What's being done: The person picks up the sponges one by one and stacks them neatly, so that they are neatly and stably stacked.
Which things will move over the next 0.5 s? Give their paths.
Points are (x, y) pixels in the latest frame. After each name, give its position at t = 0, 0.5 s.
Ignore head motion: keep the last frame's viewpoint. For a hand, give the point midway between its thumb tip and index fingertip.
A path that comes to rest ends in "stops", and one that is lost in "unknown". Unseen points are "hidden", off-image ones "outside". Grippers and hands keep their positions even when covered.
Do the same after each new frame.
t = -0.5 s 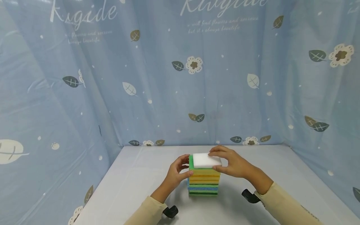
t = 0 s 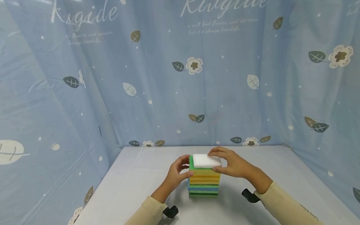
left hand: (191, 165) (182, 166)
right hand: (209, 164) (217, 164)

